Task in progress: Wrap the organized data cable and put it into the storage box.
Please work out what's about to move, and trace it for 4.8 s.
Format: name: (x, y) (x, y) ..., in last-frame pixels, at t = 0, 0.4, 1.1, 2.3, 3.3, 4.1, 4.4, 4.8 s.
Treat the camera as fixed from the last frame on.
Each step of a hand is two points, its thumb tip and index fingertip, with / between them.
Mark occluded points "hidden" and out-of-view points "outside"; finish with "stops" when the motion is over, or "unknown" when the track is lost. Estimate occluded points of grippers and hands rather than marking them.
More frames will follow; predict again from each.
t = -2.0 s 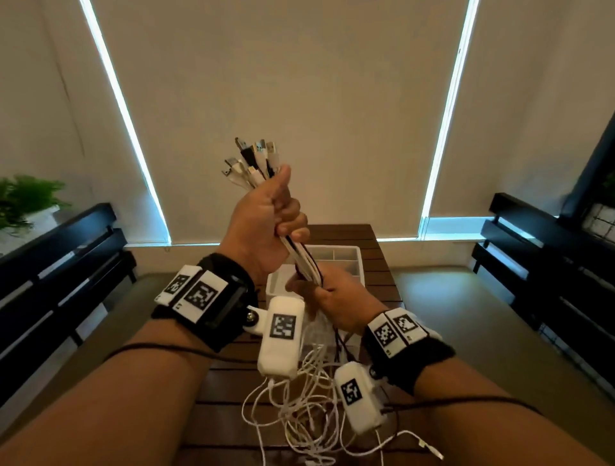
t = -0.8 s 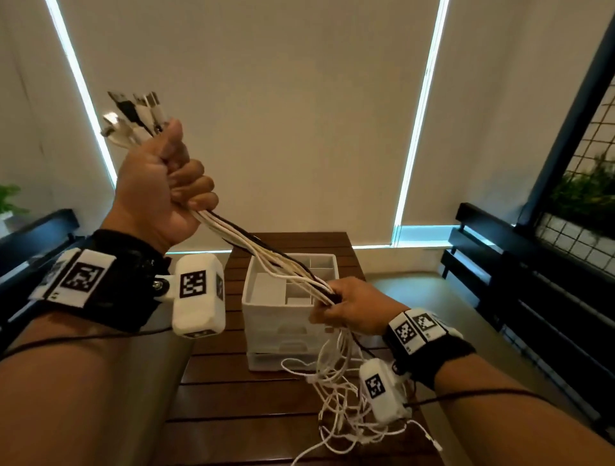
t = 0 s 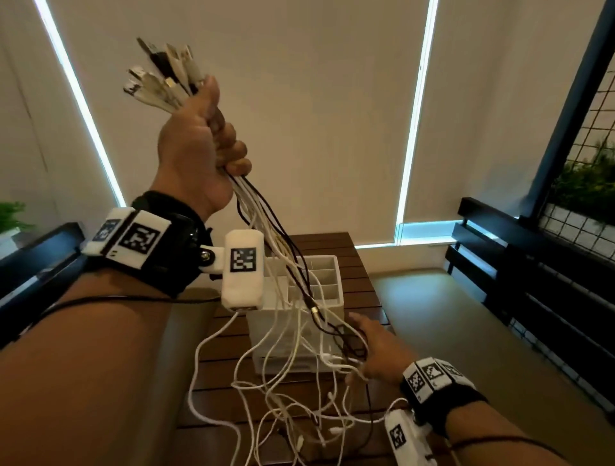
bundle of white and black data cables: (279, 264) (274, 268) (283, 270) (307, 302) (250, 212) (267, 239) (293, 291) (288, 298)
left hand: (212, 80)/(206, 128) (203, 83)/(200, 130) (248, 130)/(236, 177) (301, 308)/(301, 301) (214, 174)/(209, 172) (246, 188)/(241, 189) (299, 264)/(295, 261) (290, 229)/(284, 236)
right hand: (342, 383)/(341, 318) (363, 368)/(375, 375) (275, 295)/(277, 302) (306, 309)/(289, 289) (345, 358)/(342, 367) (358, 421)/(358, 356) (326, 300)/(341, 235) (318, 302)/(313, 305)

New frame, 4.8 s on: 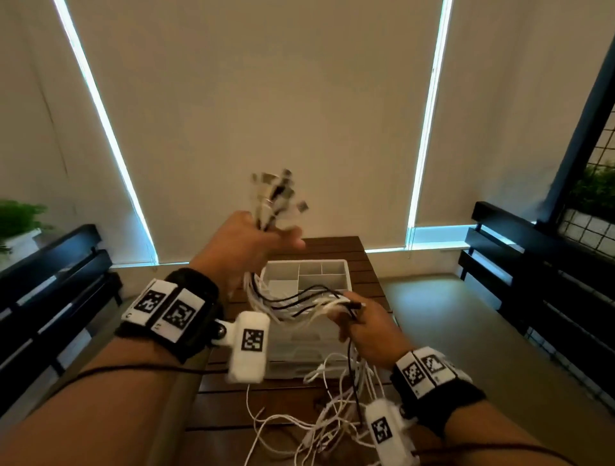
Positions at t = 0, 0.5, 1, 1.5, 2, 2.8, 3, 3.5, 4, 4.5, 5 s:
bundle of white and black data cables: (298, 304) (301, 314) (316, 319) (308, 330) (316, 342) (321, 335) (317, 334) (326, 331) (327, 344) (327, 359) (327, 379)
left hand: (301, 235)/(296, 241) (309, 227)/(300, 237) (310, 226)/(300, 253) (328, 273)/(321, 287) (319, 294)/(331, 293) (331, 308)/(346, 298) (337, 308)/(347, 302) (348, 292)/(351, 311) (347, 306)/(352, 298) (337, 314)/(332, 297) (356, 320)/(352, 325)
right hand: (329, 308)/(323, 311) (310, 349)/(318, 270) (303, 341)/(321, 355) (327, 310)/(331, 248) (311, 286)/(304, 272) (297, 274)/(289, 252) (288, 294)/(284, 252) (298, 301)/(306, 211) (293, 293)/(279, 274) (291, 303)/(277, 274) (299, 320)/(288, 249)

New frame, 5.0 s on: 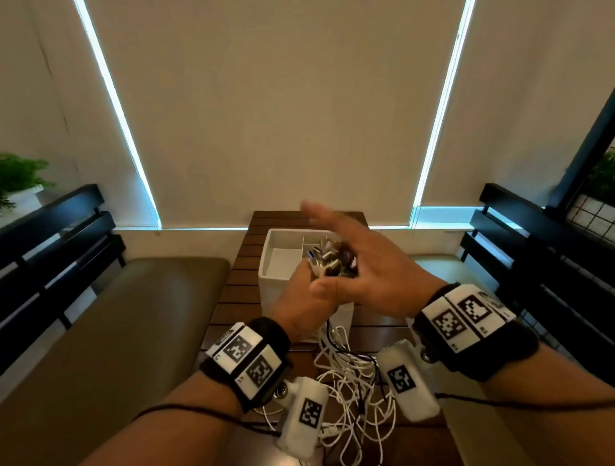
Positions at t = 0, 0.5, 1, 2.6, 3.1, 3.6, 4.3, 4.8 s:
bundle of white and black data cables: (332, 336) (341, 341) (347, 327) hidden hidden (350, 293) (348, 293) (348, 281)
left hand: (364, 283)/(360, 286) (365, 288)/(360, 290) (376, 277)/(380, 261) unknown
right hand: (309, 276)/(300, 206) (315, 297)/(307, 226) (328, 297)/(332, 194) (329, 239)/(309, 140) (319, 224)/(289, 186) (388, 198)/(380, 103) (354, 228)/(341, 153) (352, 233)/(354, 152)

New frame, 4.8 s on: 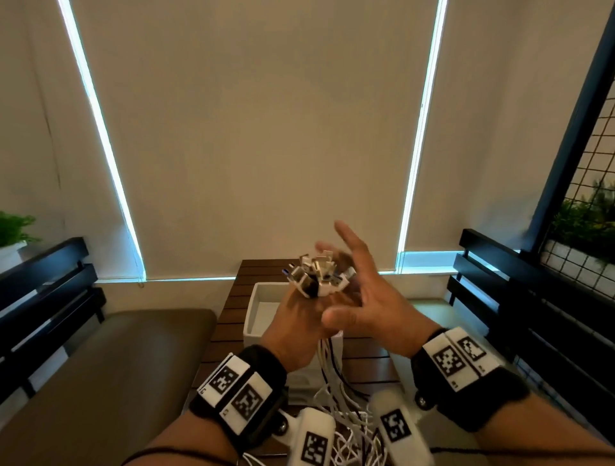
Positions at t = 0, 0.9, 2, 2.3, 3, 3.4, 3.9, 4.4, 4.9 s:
bundle of white and black data cables: (327, 351) (301, 306) (320, 337) (322, 336) (327, 344) (329, 351) (331, 325) (333, 320) (332, 318)
left hand: (336, 282)/(349, 277) (282, 231)/(285, 265) (334, 275)/(331, 296) (349, 307)/(348, 312) (349, 330)/(343, 322) (335, 296)/(342, 302) (344, 287)/(347, 287) (341, 281)/(348, 294) (345, 291)/(351, 302)
right hand: (324, 310)/(328, 226) (302, 315)/(313, 326) (332, 319)/(331, 317) (332, 316)/(331, 313) (337, 312)/(347, 299) (308, 336)/(319, 331) (303, 344)/(296, 323) (304, 352)/(298, 343) (304, 355)/(306, 347)

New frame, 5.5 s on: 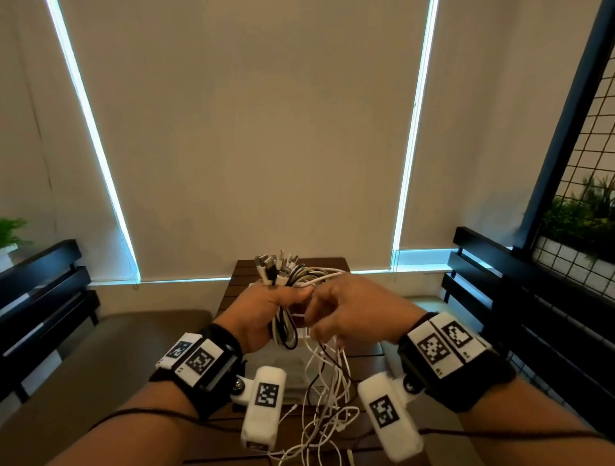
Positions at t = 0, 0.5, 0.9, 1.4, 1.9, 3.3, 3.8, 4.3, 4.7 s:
bundle of white and black data cables: (303, 322) (305, 315) (300, 310) (306, 311) (304, 324) (311, 314) (306, 312) (315, 308) (318, 308)
left hand: (312, 289)/(320, 290) (316, 294)/(315, 301) (315, 294)/(315, 300) (308, 289)/(311, 303) (316, 272)/(320, 306) (331, 287)/(334, 285) (317, 270)/(310, 282) (340, 284)/(339, 289) (342, 286)/(345, 284)
right hand: (306, 334)/(300, 317) (305, 281)/(301, 293) (313, 275)/(315, 293) (328, 263)/(318, 302) (322, 268)/(317, 302) (310, 292)/(305, 283) (300, 319)/(304, 330) (302, 340)/(297, 334) (300, 343)/(306, 344)

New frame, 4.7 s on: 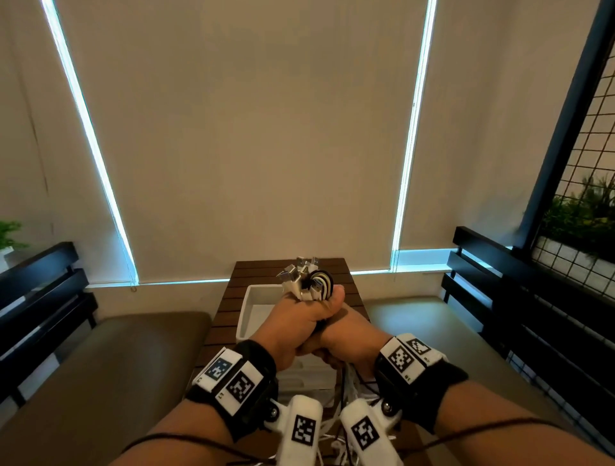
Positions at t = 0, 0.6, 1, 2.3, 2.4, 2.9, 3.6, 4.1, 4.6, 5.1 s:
bundle of white and black data cables: (317, 312) (310, 313) (308, 315) (304, 315) (305, 313) (299, 314) (288, 332) (296, 330) (304, 337) (306, 343)
left hand: (342, 289)/(345, 287) (331, 287)/(327, 293) (321, 282)/(331, 287) (319, 276)/(326, 293) (321, 275)/(330, 290) (315, 278)/(331, 298) (300, 267)/(288, 292) (320, 303)/(323, 317) (336, 334)/(335, 337) (336, 348)/(333, 347)
right hand: (299, 348)/(306, 349) (303, 347)/(306, 339) (302, 354)/(305, 347) (299, 359)/(299, 349) (310, 353)/(307, 343) (297, 343)/(294, 330) (321, 369)/(330, 366) (327, 340)/(328, 340) (321, 327)/(325, 312) (324, 329)/(333, 302)

